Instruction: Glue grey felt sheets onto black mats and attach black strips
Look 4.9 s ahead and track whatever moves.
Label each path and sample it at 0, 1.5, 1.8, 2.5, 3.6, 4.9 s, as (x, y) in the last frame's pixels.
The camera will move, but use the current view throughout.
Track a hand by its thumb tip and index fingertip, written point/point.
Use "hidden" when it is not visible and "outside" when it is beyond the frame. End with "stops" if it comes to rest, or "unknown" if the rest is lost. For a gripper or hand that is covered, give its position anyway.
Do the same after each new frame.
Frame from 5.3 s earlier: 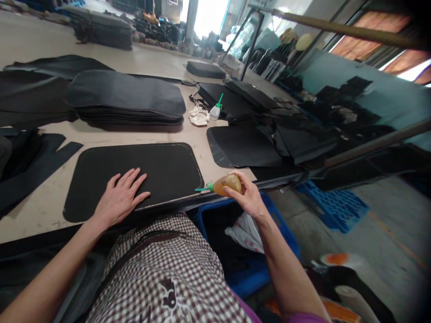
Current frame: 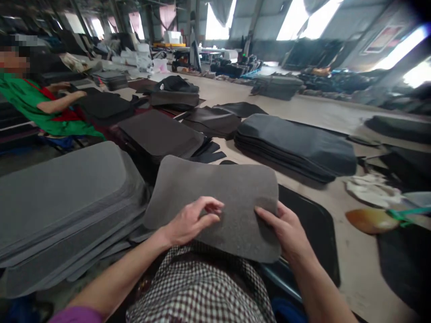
grey felt sheet: (214, 205) (241, 187) (240, 191) (240, 195) (259, 210) (263, 217)
right hand: (256, 206)/(255, 200) (355, 251)/(351, 245) (348, 261)/(349, 245) (337, 264)/(339, 248) (328, 264)/(312, 251) (304, 209)/(315, 200)

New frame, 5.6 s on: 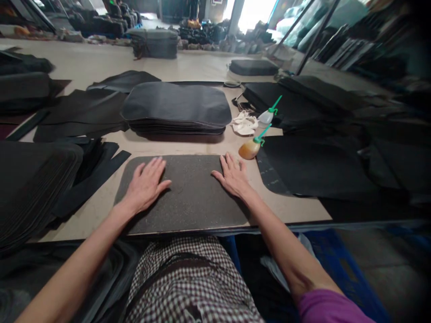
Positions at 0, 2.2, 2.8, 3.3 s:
amber glue bottle with green nozzle: (250, 149) (251, 147) (209, 204) (209, 198)
left hand: (169, 182)/(167, 163) (174, 184)/(174, 186) stops
right hand: (214, 170)/(221, 156) (245, 152)/(253, 140) (206, 212)/(213, 194) (205, 203)/(210, 188)

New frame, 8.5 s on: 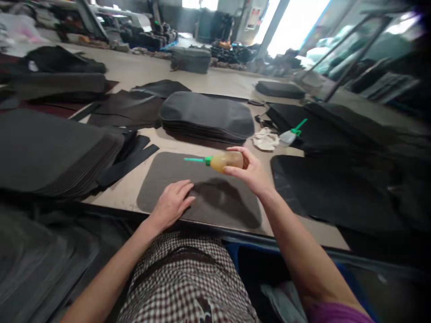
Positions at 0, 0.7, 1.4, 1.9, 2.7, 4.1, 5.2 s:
amber glue bottle with green nozzle: (226, 161) (162, 188) (172, 156) (168, 172) (183, 148) (275, 166) (302, 242)
left hand: (191, 199)/(192, 187) (190, 200)/(187, 185) (194, 200)/(188, 181) (192, 199)/(187, 183) (190, 186)/(184, 169) (185, 183)/(181, 168) (186, 181)/(181, 165)
right hand: (223, 170)/(227, 151) (159, 195)/(159, 178) (165, 159)/(173, 147) (162, 175)/(168, 161) (178, 150)/(185, 139) (272, 170)/(278, 156) (312, 250)/(314, 235)

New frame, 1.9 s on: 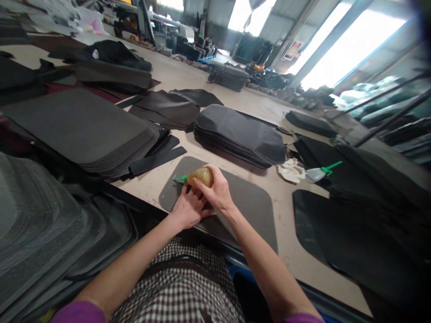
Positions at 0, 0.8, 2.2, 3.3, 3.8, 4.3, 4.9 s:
amber glue bottle with green nozzle: (199, 178) (217, 158) (305, 201) (331, 295) (214, 220) (215, 212) (316, 267)
left hand: (214, 210)/(210, 192) (215, 197)/(210, 179) (207, 192)/(205, 176) (209, 190)/(206, 174) (170, 189)/(171, 182) (168, 194)/(168, 187) (165, 189)/(162, 181)
right hand: (195, 180)/(202, 168) (213, 160)/(221, 151) (303, 205)/(312, 192) (346, 307)/(347, 291) (210, 228)/(218, 209) (210, 221)/(214, 203) (321, 280)/(320, 254)

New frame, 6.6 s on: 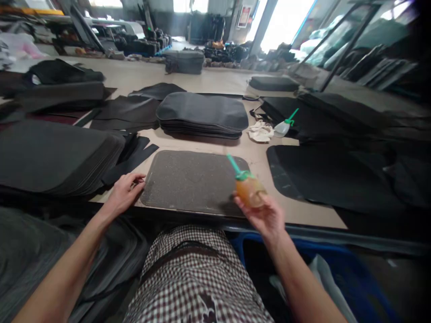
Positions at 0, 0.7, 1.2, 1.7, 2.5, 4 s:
amber glue bottle with green nozzle: (249, 189) (254, 165) (257, 150) stops
black fabric strip: (132, 162) (141, 159) (179, 148) (247, 224) (232, 192) (227, 182)
left hand: (143, 183)/(144, 178) (126, 170)/(131, 167) (161, 175)/(165, 163) (229, 229)/(235, 226) (222, 160)/(218, 163) (222, 162)/(221, 161)

